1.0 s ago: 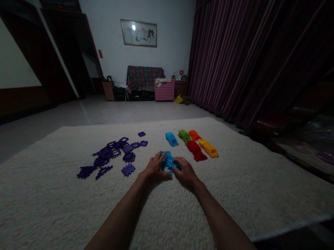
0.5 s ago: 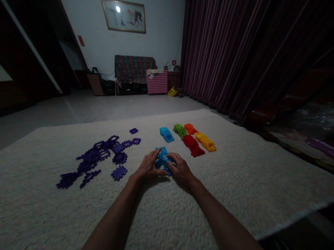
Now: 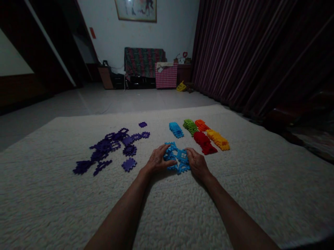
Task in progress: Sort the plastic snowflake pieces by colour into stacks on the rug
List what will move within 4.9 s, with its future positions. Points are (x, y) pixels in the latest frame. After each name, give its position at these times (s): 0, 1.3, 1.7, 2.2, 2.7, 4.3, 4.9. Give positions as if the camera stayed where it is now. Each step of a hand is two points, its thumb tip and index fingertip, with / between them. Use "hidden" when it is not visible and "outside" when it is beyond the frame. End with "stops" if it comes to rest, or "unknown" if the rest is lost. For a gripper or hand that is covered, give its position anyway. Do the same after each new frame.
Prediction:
blue snowflake piece: (182, 156) (180, 134) (180, 134) (180, 134) (180, 134) hidden hidden
blue snowflake piece: hidden (174, 151) (174, 151) (174, 151) (174, 151) (175, 150) (177, 141)
left hand: (174, 161)/(171, 145) (165, 143)/(168, 140) (165, 143)/(169, 141) (166, 143)/(169, 141) (166, 143)/(168, 142) (168, 144)/(171, 139) (165, 147)/(171, 146)
right hand: (187, 151)/(183, 151) (177, 136)/(181, 128) (177, 136)/(181, 127) (177, 136)/(181, 128) (176, 137)/(181, 128) (178, 152)/(179, 151) (183, 142)/(181, 141)

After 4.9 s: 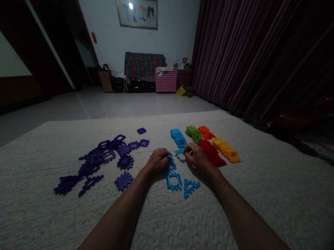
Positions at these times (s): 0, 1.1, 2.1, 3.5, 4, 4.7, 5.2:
blue square snowflake frame: (174, 181) (174, 181) (174, 181) (171, 177) (175, 174) (184, 164) (186, 146)
blue snowflake piece: (180, 151) (185, 144) hidden hidden hidden hidden hidden
left hand: (166, 159)/(173, 157) (173, 158)/(174, 156) (159, 144)/(162, 146) (156, 163)/(158, 160) (156, 163)/(159, 159) (161, 164)/(161, 163) (159, 164)/(160, 163)
right hand: (188, 153)/(185, 152) (181, 146)/(185, 138) (179, 153)/(177, 151) (172, 174)/(171, 172) (178, 167)/(175, 164) (184, 165)/(185, 154) (182, 149)/(186, 139)

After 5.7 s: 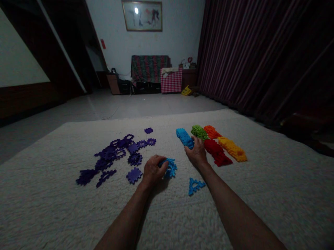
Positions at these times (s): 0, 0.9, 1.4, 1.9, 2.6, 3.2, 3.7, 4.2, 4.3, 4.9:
blue snowflake piece: hidden (170, 166) (169, 165) (172, 163) (178, 157) (185, 156) (184, 157) (191, 146) stops
right hand: (186, 146)/(191, 137) (186, 145)/(187, 138) (171, 167)/(168, 159) (176, 164)/(171, 155) (183, 155)/(178, 149) (188, 157)/(184, 151) (184, 164)/(184, 157) (187, 148)/(191, 140) stops

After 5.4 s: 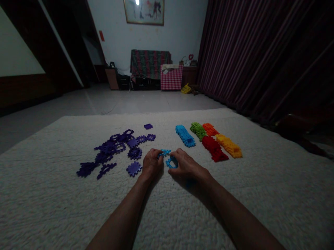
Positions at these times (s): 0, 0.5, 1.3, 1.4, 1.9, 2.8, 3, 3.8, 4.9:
blue snowflake square with round hole: (172, 162) (176, 155) (191, 143) (191, 143) (189, 143) hidden hidden hidden hidden
blue snowflake piece: (165, 152) (165, 153) (166, 153) (165, 153) (167, 152) (172, 157) (172, 157) (190, 145) hidden
right hand: (172, 169)/(170, 157) (180, 152)/(180, 158) (186, 145)/(191, 135) (187, 145)/(193, 136) (184, 143)/(186, 137) (174, 151)/(173, 147) (171, 161)/(169, 152) (186, 147)/(190, 137) (193, 189)/(186, 179)

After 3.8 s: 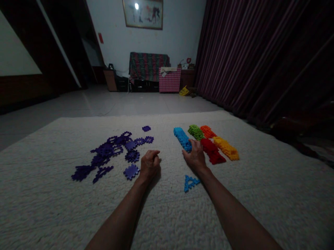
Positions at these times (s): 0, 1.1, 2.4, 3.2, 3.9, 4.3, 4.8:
blue triangular snowflake piece: (190, 183) (189, 186) (183, 169) (189, 149) hidden hidden hidden
left hand: (155, 157)/(160, 153) (160, 163)/(163, 160) (159, 156)/(162, 154) (159, 156)/(161, 155) (159, 156)/(162, 153) (126, 146)/(130, 141) (96, 148)/(98, 144)
right hand: (184, 150)/(188, 139) (191, 192)/(183, 182) (179, 174)/(183, 164) (185, 153)/(192, 145) (176, 155)/(177, 145) (154, 152)/(154, 143) (130, 143)/(134, 135)

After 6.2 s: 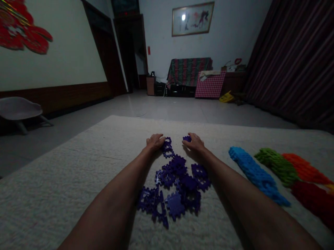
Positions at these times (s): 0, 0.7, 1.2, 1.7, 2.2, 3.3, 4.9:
pile of purple snowflake pieces: (176, 181) (178, 178) (176, 178) (180, 177) (187, 179) (192, 186) (198, 185)
left hand: (165, 138)/(164, 136) (179, 153)/(183, 151) (154, 171)/(154, 162) (168, 179)/(168, 170) (175, 173)/(175, 166) (190, 159)/(190, 166) unknown

